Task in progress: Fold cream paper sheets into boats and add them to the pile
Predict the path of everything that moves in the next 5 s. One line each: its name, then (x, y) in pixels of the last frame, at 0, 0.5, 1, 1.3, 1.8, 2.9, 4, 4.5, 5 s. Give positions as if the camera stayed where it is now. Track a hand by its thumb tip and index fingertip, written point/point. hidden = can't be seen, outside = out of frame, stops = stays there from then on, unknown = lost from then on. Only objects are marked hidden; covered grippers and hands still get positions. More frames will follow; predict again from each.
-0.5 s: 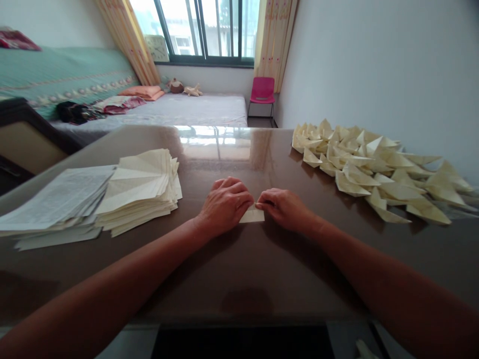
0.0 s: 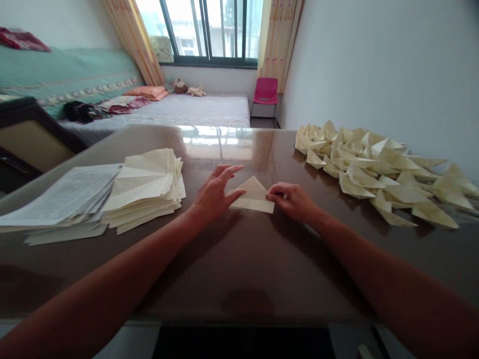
left hand: (243, 192)/(244, 176) (234, 183)/(235, 183) (240, 187)/(238, 188) (239, 187)/(237, 191) (241, 185)/(228, 196) (244, 198)/(251, 195) (232, 200)/(243, 198) (238, 210)/(238, 213) (240, 199)/(243, 201)
right hand: (267, 197)/(268, 202) (268, 195)/(270, 201) (267, 194)/(269, 200) (267, 194)/(271, 201) (268, 190)/(279, 201) (261, 209)/(264, 198) (270, 204)/(270, 206) (266, 211)/(268, 212) (266, 199)/(262, 203)

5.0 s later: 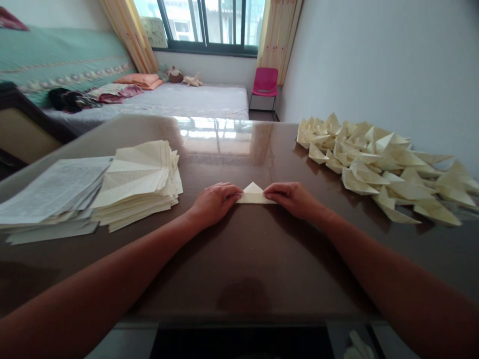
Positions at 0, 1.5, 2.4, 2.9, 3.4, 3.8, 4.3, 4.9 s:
folded cream paper sheet: (253, 195) (258, 193) (257, 195) (260, 194) (258, 194) (275, 199) (268, 221) (268, 220)
left hand: (240, 195)/(243, 197) (248, 210)/(260, 202) (240, 205)/(247, 199) (241, 203)/(248, 200) (244, 200)/(242, 200) (260, 205)/(259, 205) (258, 208)/(267, 202) (260, 212)/(264, 202)
right hand: (268, 196)/(264, 199) (271, 211)/(260, 203) (277, 202)/(276, 203) (274, 197)/(273, 198) (274, 205)/(264, 198) (276, 186)/(275, 184) (264, 197)/(263, 195) (270, 198)/(266, 191)

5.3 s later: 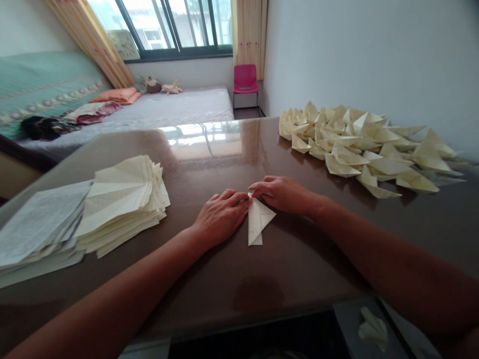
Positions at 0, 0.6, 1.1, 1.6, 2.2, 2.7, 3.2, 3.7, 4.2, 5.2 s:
folded cream paper sheet: (258, 218) (259, 219) (258, 219) (259, 219) (258, 218) (258, 218) (261, 225) (264, 228) (270, 215) (244, 192)
left hand: (248, 212)/(253, 203) (247, 212)/(252, 204) (247, 213)/(256, 203) (245, 212)/(252, 211) (243, 213)/(253, 210) (245, 210)/(257, 195) (248, 212)/(255, 194) (245, 216)/(250, 212) (245, 222)/(249, 218) (241, 205)/(242, 200)
right hand: (260, 197)/(250, 193) (273, 200)/(248, 182) (275, 191)/(254, 182) (267, 191)/(259, 191) (264, 198)/(251, 199) (263, 201)/(256, 205) (261, 208)/(250, 213) (261, 207)/(251, 211) (264, 193)/(254, 195) (258, 199)/(263, 195)

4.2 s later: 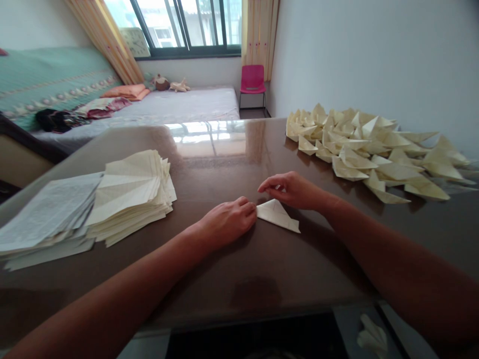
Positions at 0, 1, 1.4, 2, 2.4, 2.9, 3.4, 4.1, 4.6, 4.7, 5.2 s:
folded cream paper sheet: (275, 214) (249, 191) (246, 185) (256, 193) (256, 194) (253, 194) (253, 193) (250, 195) (248, 194) (249, 193) (248, 190)
left hand: (250, 220)/(253, 217) (246, 203)/(247, 199) (247, 204)/(259, 193) (249, 205)/(260, 195) (253, 207)/(262, 199) (253, 208)/(266, 198) (254, 208)/(265, 200) (241, 207)/(238, 200) (235, 207)/(241, 202) (236, 208)/(242, 202) (240, 203)/(245, 198)
right hand: (269, 192)/(260, 193) (262, 198)/(267, 194) (263, 195)/(264, 196) (265, 193)/(265, 196) (266, 194)/(263, 188) (274, 201)/(265, 197) (269, 199)/(266, 201) (263, 204)/(261, 195) (256, 202)/(264, 199) (256, 202)/(263, 199) (256, 197)/(253, 190)

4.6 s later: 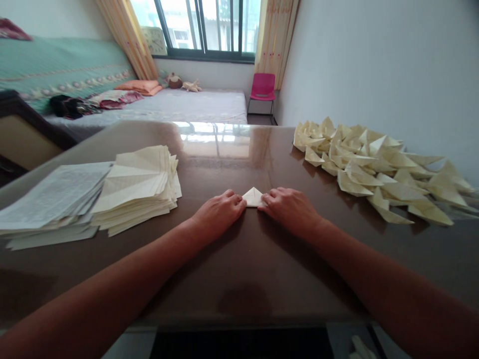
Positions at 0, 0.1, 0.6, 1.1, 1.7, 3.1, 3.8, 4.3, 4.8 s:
folded cream paper sheet: (253, 198) (253, 197) (253, 194) (258, 202) (259, 202) (257, 210) stops
left hand: (238, 210)/(245, 205) (240, 210)/(246, 206) (244, 206)/(250, 201) (246, 211)/(249, 210) (251, 214)/(259, 211) (244, 210)/(250, 211) (247, 220)/(250, 217) (253, 231)/(259, 217) (253, 230)/(259, 217)
right hand: (261, 207)/(268, 205) (260, 206)/(267, 204) (261, 202)/(258, 194) (256, 206)/(258, 198) (263, 205)/(254, 197) (271, 208)/(262, 209) (277, 208)/(264, 209) (273, 206)/(251, 201) (274, 209)/(254, 204)

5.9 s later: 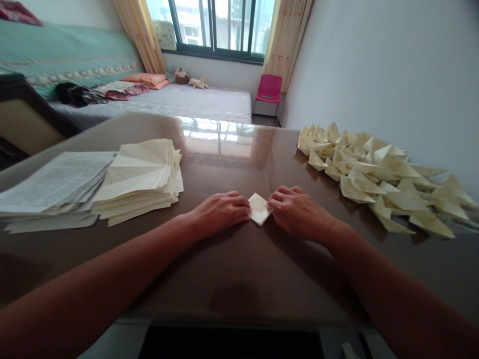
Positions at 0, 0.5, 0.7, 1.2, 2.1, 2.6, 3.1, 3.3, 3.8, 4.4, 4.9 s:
left hand: (250, 217)/(250, 216) (248, 213)/(249, 213) (247, 208)/(247, 210) (249, 208)/(246, 212) (248, 201)/(240, 204) (251, 212)/(256, 208) (244, 213)/(250, 209) (244, 212)/(248, 209) (251, 214)/(259, 209) (249, 217)/(259, 215) (250, 207)/(258, 198)
right hand: (273, 214)/(271, 214) (271, 211)/(264, 209) (270, 206)/(267, 209) (265, 207)/(264, 210) (263, 200)/(260, 202) (270, 211)/(258, 202) (279, 216)/(269, 208) (279, 217)/(271, 210) (271, 206)/(271, 207) (265, 211)/(269, 212) (266, 197)/(267, 194)

